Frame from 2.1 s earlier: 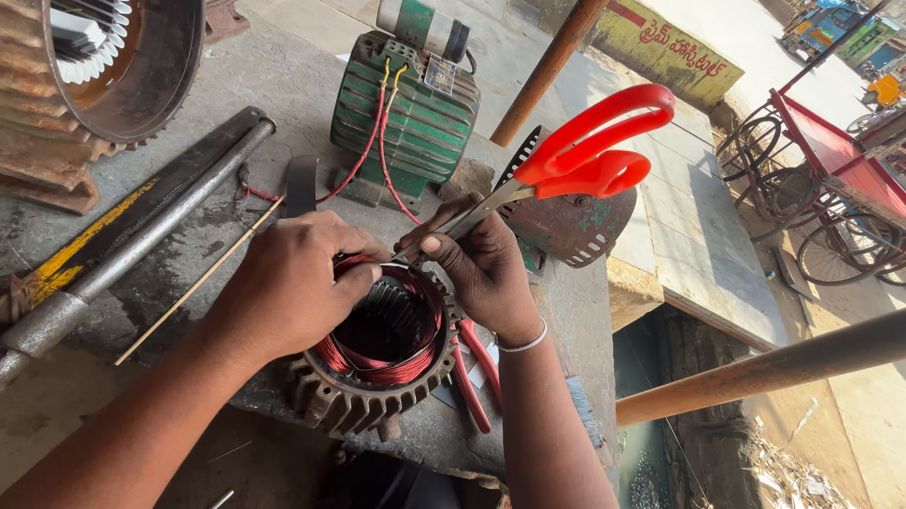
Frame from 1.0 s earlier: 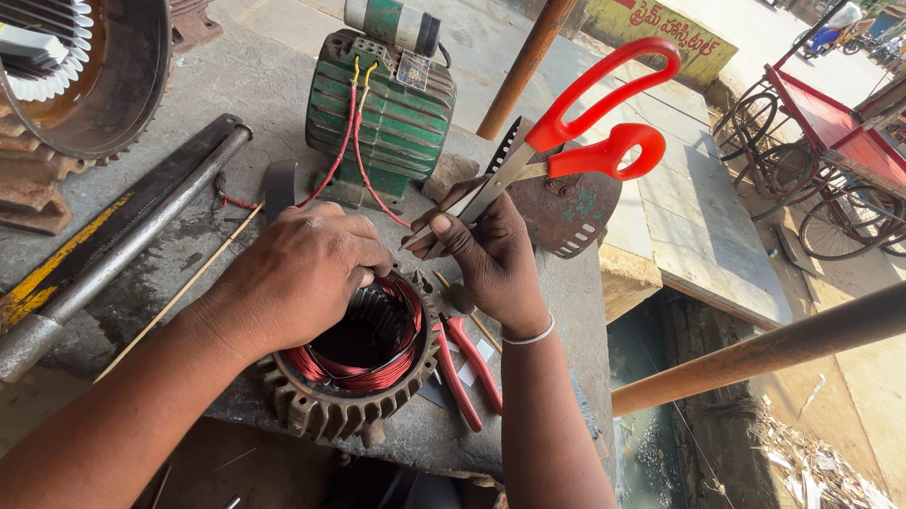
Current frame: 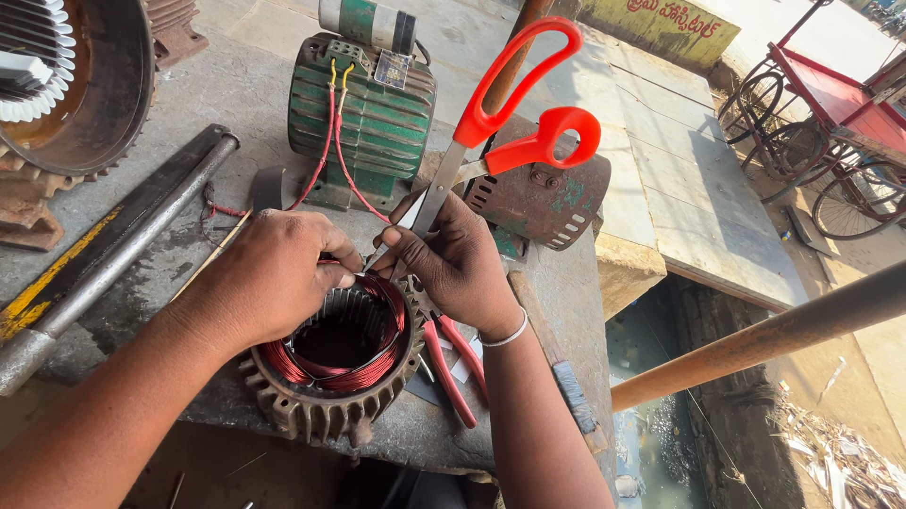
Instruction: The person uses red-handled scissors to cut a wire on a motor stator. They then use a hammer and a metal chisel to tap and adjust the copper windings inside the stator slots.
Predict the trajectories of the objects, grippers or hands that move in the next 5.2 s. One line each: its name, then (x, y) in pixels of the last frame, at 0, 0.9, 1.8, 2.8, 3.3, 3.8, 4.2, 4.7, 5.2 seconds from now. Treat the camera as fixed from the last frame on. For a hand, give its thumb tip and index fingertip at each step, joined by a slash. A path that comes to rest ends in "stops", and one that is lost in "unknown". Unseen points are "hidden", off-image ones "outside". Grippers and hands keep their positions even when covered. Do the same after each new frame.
red-handled scissors: (478, 150) (462, 152) (441, 158) (465, 147) (586, 137) (675, 165) (579, 288) (550, 272) (548, 304)
left hand: (356, 275)/(356, 260) (363, 269)/(352, 255) (356, 268)/(360, 264) (347, 268)/(347, 258) (359, 175)/(397, 122) (401, 143)/(415, 113) (351, 191)/(374, 156) (426, 229)/(438, 156) (421, 237)/(437, 174)
right hand: (391, 237)/(394, 210) (387, 239)/(392, 220) (370, 250)/(381, 240) (380, 231)/(389, 217) (471, 190)/(485, 174) (552, 167)/(564, 161) (424, 244)/(436, 220) (406, 255)/(406, 233) (395, 268)/(395, 254)

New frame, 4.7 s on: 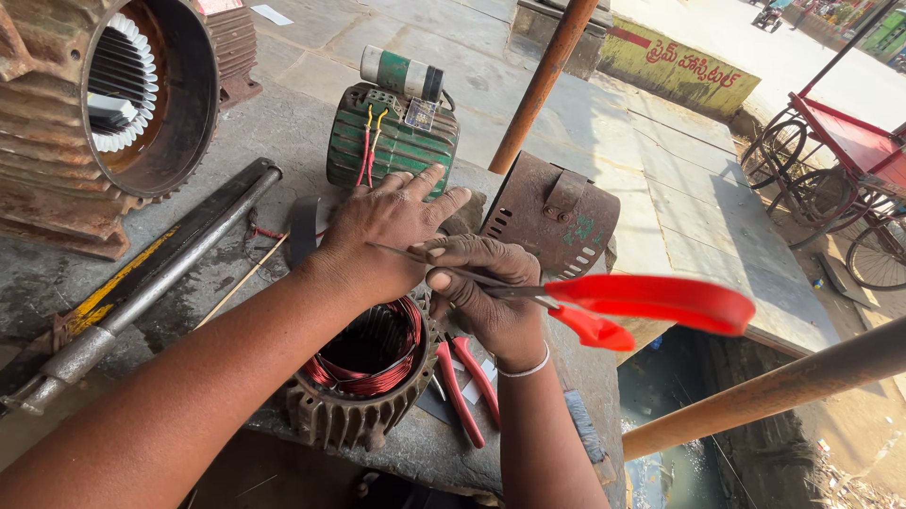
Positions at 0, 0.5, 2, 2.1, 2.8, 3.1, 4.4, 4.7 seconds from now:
red-handled scissors: (563, 297) (562, 326) (522, 214) (513, 214) (504, 228) (535, 268) (520, 243) (541, 238)
left hand: (450, 256)/(463, 191) (445, 264)/(462, 207) (486, 230)/(491, 210) (489, 228)/(493, 215) (409, 263)/(426, 233) (431, 301)/(449, 269) (493, 247)/(492, 244) (495, 249)/(499, 237)
right hand: (431, 278)/(432, 259) (422, 289)/(422, 276) (501, 206)/(487, 186) (489, 209)/(472, 188) (468, 221)/(438, 221) (498, 240)/(470, 237) (519, 224)/(498, 209) (514, 206)/(498, 191)

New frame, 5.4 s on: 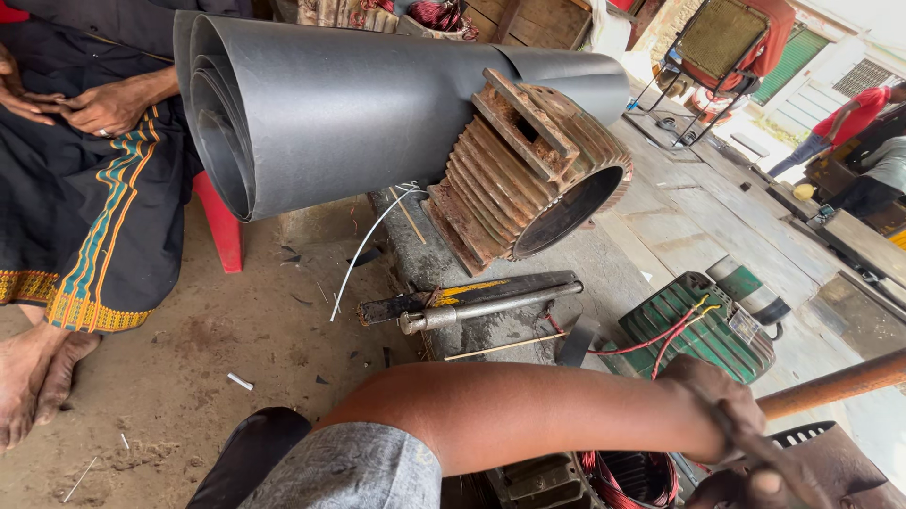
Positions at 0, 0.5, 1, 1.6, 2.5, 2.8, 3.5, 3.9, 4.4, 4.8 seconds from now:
red-handled scissors: (786, 474) hidden hidden hidden hidden hidden outside hidden hidden hidden
left hand: (723, 439)/(721, 431) (719, 451)/(732, 429) (728, 469)/(730, 452) (721, 449)/(710, 439) (734, 462)/(755, 444) (765, 483)/(790, 445) (735, 477)/(754, 456) (756, 487)/(751, 458) (736, 468)/(743, 449) (750, 460)/(762, 437)
right hand: (760, 436)/(738, 410) (790, 442)/(766, 414) (747, 436)/(725, 411) (750, 438)/(726, 412) (756, 454)/(737, 425) (845, 445)/(814, 417) (758, 451)/(741, 422) (772, 445)/(756, 416) (775, 450)/(760, 418) (765, 465)/(750, 432)

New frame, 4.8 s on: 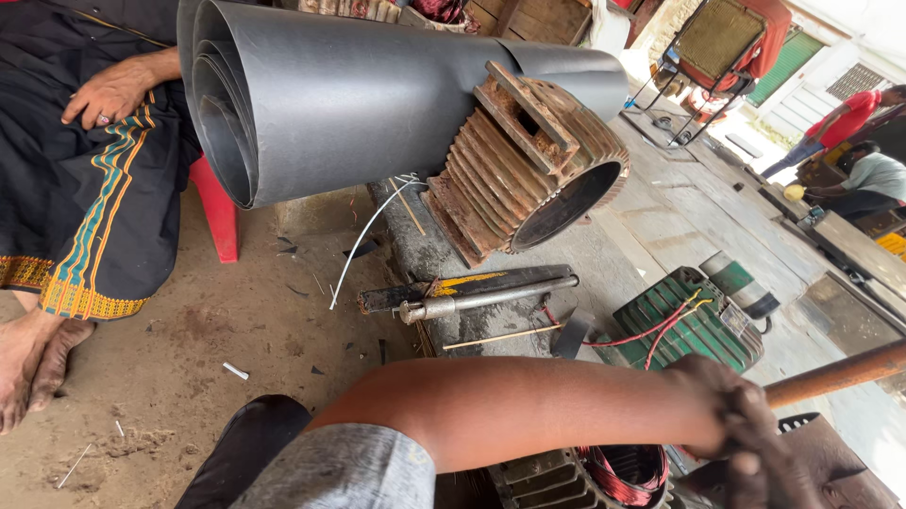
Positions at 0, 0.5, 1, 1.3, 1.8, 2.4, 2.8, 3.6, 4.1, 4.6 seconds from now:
red-handled scissors: hidden hidden (809, 376) (703, 409) (661, 432) stops
left hand: (741, 450)/(752, 428) (573, 329)/(603, 310) (461, 347)/(482, 336) (453, 441)/(468, 446) (358, 439)/(369, 438) (603, 501)/(619, 487) (584, 485)/(600, 473) outside/(617, 458) (606, 495)/(596, 478) (610, 376)/(606, 366)
right hand: (756, 454)/(743, 422) (734, 441)/(734, 415) (741, 409)/(752, 395) (709, 463)/(720, 449) (714, 450)/(722, 427) (675, 479)/(670, 455) outside/(625, 494) outside/(620, 480) outside/(607, 486) outside/(613, 484)

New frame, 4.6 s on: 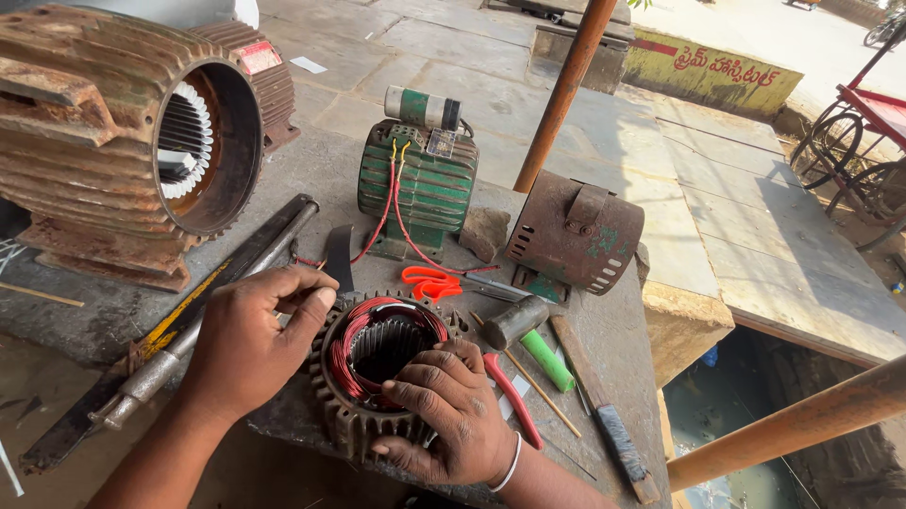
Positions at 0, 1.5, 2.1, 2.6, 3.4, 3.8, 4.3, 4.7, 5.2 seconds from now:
small finned motor stator with copper windings: (388, 368) (388, 368) (385, 362) (380, 356) (385, 386) stops
flat chisel-like stick with black taped grip: (602, 406) (602, 406) (602, 406) (602, 406) (602, 406) (625, 388) (505, 290) (405, 262) (298, 299)
left hand: (327, 293)/(328, 282) (362, 318)/(373, 299) (351, 328)/(347, 294) (315, 280)/(346, 266) (330, 297)/(356, 291) (323, 306)/(347, 292) (498, 327)/(515, 268) (443, 278)/(429, 302) (317, 293)/(317, 286)
right hand: (375, 455)/(390, 387) (376, 451)/(389, 388) (465, 326)/(441, 303) (463, 324)/(442, 298) (569, 312)/(565, 306) (628, 414)/(646, 388) (537, 329)/(590, 295) (532, 366)/(559, 337) (524, 371)/(516, 359)

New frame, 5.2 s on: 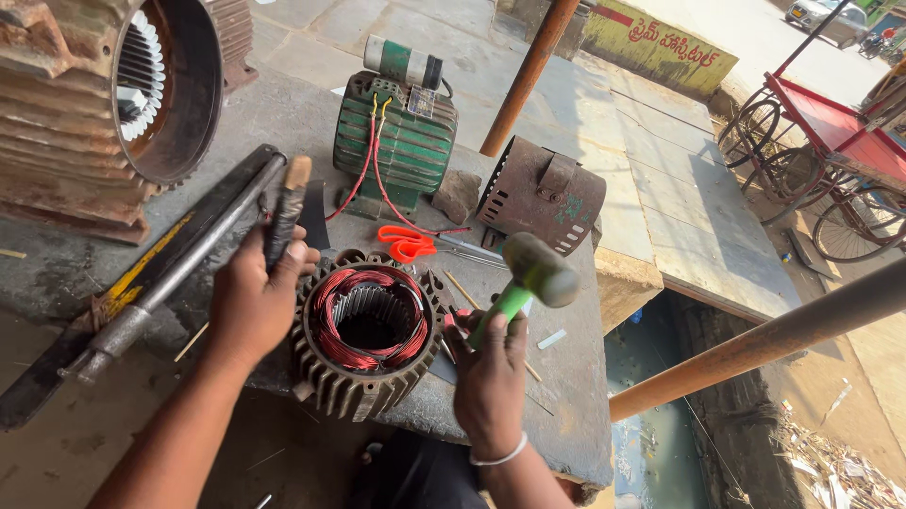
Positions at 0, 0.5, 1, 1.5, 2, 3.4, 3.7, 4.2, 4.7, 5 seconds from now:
flat chisel-like stick with black taped grip: (280, 240) (266, 263) (453, 216) (415, 224) (382, 219) (362, 215) (386, 214) (373, 217) (279, 246) (316, 274)
mallet with green handle: (520, 290) (515, 263) (571, 351) (518, 346) (453, 304) (447, 314) (518, 307) (434, 317) (499, 306) (490, 302)
left hand: (302, 235)/(299, 228) (287, 271)/(288, 247) (487, 222)/(465, 239) (445, 226)/(429, 245) (420, 209)/(405, 245) (393, 202)/(374, 236) (409, 205)/(391, 250) (403, 205)/(383, 239) (307, 213)/(306, 213) (328, 274)/(310, 252)
right hand: (502, 319)/(493, 308) (498, 281)/(477, 278) (558, 357)/(547, 347) (515, 355)/(496, 338) (457, 311)/(441, 329) (443, 327)/(422, 319) (520, 315)/(494, 310) (426, 326)/(410, 328) (471, 311)/(471, 301) (457, 303)/(440, 306)

